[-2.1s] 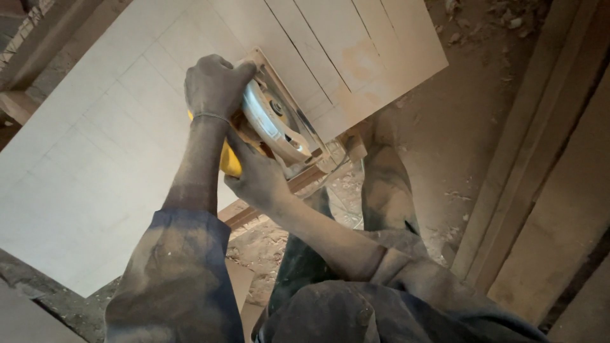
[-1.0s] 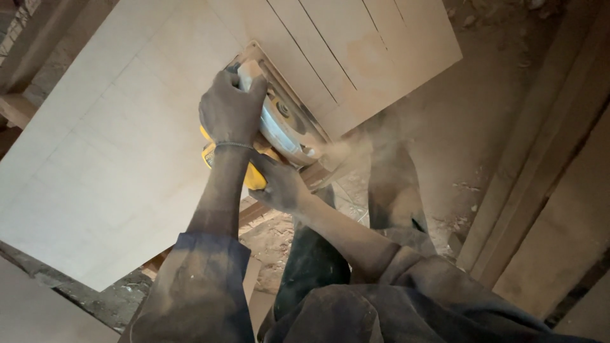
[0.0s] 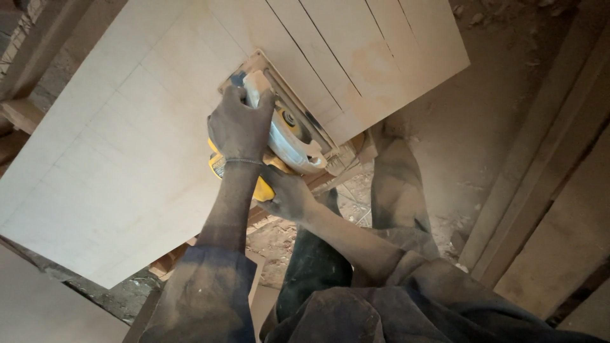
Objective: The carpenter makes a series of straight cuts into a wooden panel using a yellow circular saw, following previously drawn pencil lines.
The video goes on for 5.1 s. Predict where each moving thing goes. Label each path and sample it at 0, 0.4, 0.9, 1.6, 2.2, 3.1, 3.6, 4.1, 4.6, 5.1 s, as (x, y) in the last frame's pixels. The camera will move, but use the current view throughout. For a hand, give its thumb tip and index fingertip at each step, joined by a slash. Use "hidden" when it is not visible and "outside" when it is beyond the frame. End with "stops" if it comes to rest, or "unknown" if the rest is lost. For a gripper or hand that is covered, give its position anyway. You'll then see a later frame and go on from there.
yellow circular saw: (278, 134) (277, 136) (271, 132) (254, 120) (235, 94) (202, 59) (200, 58) (277, 176) (272, 175) (266, 179)
left hand: (271, 94)/(249, 96) (272, 95)/(250, 96) (267, 90)/(245, 93) (248, 73)/(230, 77) (218, 43)/(204, 57) outside/(158, 11) outside (277, 115)/(252, 124) (260, 116)/(234, 122) (252, 119)/(233, 132)
right hand: (247, 199)/(251, 172) (247, 196)/(251, 175) (242, 194)/(247, 165) (233, 183)/(238, 155) (218, 162)/(210, 124) (179, 126)/(167, 79) (173, 121)/(161, 75) (241, 225)/(244, 177) (235, 223)/(237, 186) (231, 228)/(229, 183)

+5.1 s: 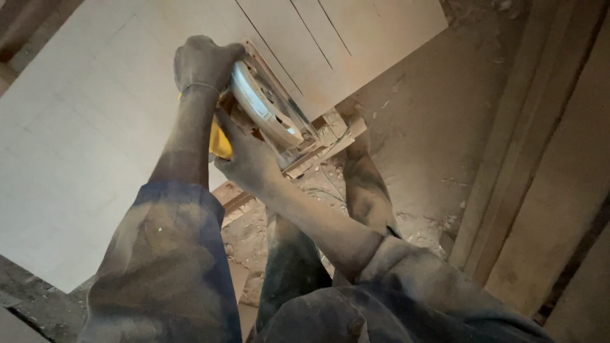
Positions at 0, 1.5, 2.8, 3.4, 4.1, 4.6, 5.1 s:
yellow circular saw: (255, 112) (256, 108) (241, 79) (213, 47) (188, 16) (186, 8) (177, 14)
left hand: (242, 50)/(222, 65) (240, 47)/(224, 62) (228, 24)/(214, 37) outside outside outside outside
right hand: (216, 156)/(216, 104) (221, 155)/(220, 112) (217, 139)/(212, 103) (189, 106)/(183, 77) (167, 73)/(149, 33) (160, 64)/(149, 30) (158, 81)/(147, 25)

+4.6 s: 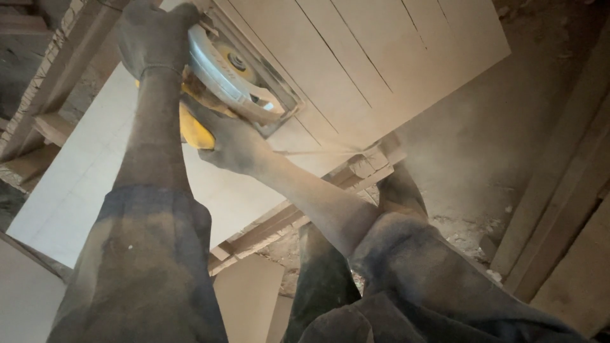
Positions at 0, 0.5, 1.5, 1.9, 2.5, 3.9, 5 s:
yellow circular saw: (219, 82) (210, 83) (204, 70) (202, 81) (204, 180) (218, 188) (235, 156)
saw power cord: (324, 152) (324, 152) (324, 152) hidden hidden (320, 167) hidden
left hand: (195, 12)/(166, 30) (192, 10)/(164, 19) outside/(198, 5) unknown
right hand: (199, 145)/(186, 112) (197, 154)/(183, 102) (170, 147)/(171, 94) (176, 146)/(184, 93) (136, 244)/(160, 196) (411, 148)/(411, 146) (240, 200)/(244, 204)

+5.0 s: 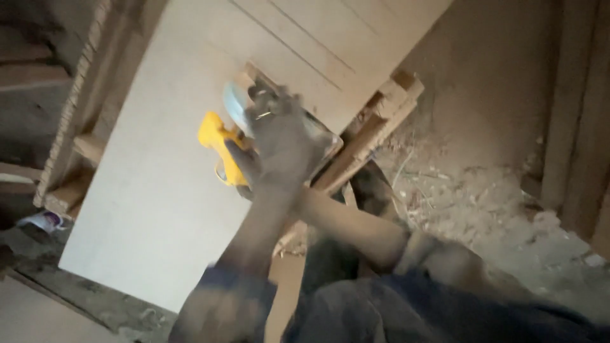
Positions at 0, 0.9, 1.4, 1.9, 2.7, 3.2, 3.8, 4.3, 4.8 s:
yellow circular saw: (262, 131) (268, 129) (278, 132) (281, 130) (285, 129) (288, 129) (288, 130) (289, 125) (277, 116)
left hand: (322, 134)/(275, 97) (263, 86)/(236, 87) (273, 88)/(244, 88) (277, 89)/(246, 88) (278, 89)/(246, 88) (287, 94)/(253, 92) (290, 99)/(255, 96) (285, 91)/(257, 94) (265, 82)/(242, 82)
right hand: (276, 172)/(280, 181) (237, 178)/(231, 139) (253, 182)/(247, 151) (258, 180)/(251, 151) (263, 182)/(257, 156) (273, 183)/(264, 155) (280, 188)/(268, 155) (283, 186)/(268, 153) (272, 177)/(255, 139)

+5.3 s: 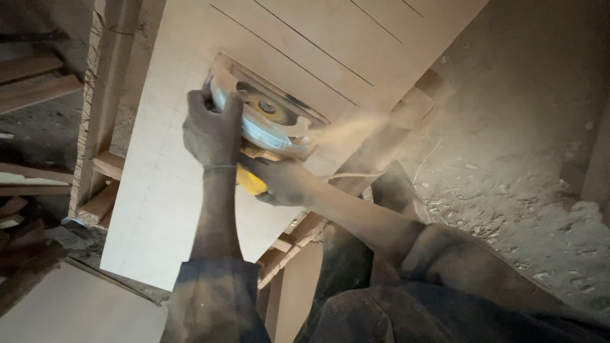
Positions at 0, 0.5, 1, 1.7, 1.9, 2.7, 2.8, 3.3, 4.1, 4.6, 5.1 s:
yellow circular saw: (259, 130) (230, 113) (219, 105) (217, 108) (218, 109) (286, 197) (284, 195) (286, 190) (288, 188) (292, 184) (296, 180)
left hand: (235, 96)/(213, 97) (198, 72)/(182, 75) (176, 67)/(170, 72) (170, 64)/(166, 76) (173, 65)/(164, 77) (260, 155)/(249, 158) (259, 151)/(248, 154) (260, 149)/(248, 150) (262, 147)/(250, 151) (267, 148)/(255, 151) (272, 147)/(259, 151)
right hand: (257, 194)/(238, 158) (230, 180)/(211, 142) (216, 174)/(192, 131) (210, 167)/(191, 133) (211, 169)/(189, 128) (264, 250)/(253, 210) (263, 247)/(253, 208) (267, 244)/(256, 206) (272, 242)/(259, 206) (280, 236)/(267, 204) (287, 233)/(275, 207)

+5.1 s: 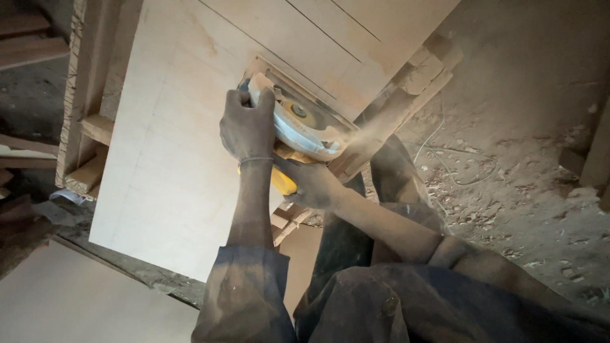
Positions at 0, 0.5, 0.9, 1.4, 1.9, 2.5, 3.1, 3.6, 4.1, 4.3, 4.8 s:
yellow circular saw: (294, 135) (287, 127) (265, 114) (233, 92) (211, 79) (198, 73) (239, 116) (265, 190) (259, 181) stops
left hand: (269, 95)/(255, 102) (261, 88)/(246, 95) (234, 70)/(219, 80) (197, 47)/(187, 57) (167, 29)/(163, 47) (148, 18)/(140, 37) (203, 58)/(192, 67) (239, 142)/(233, 151) (230, 135)/(224, 143) stops
right hand: (283, 193)/(271, 165) (279, 189)/(269, 159) (254, 179)/(247, 148) (214, 159)/(217, 129) (211, 148)/(190, 115) (195, 136)/(171, 103) (224, 174)/(216, 131) (235, 237)/(236, 210) (234, 227)/(227, 193) stops

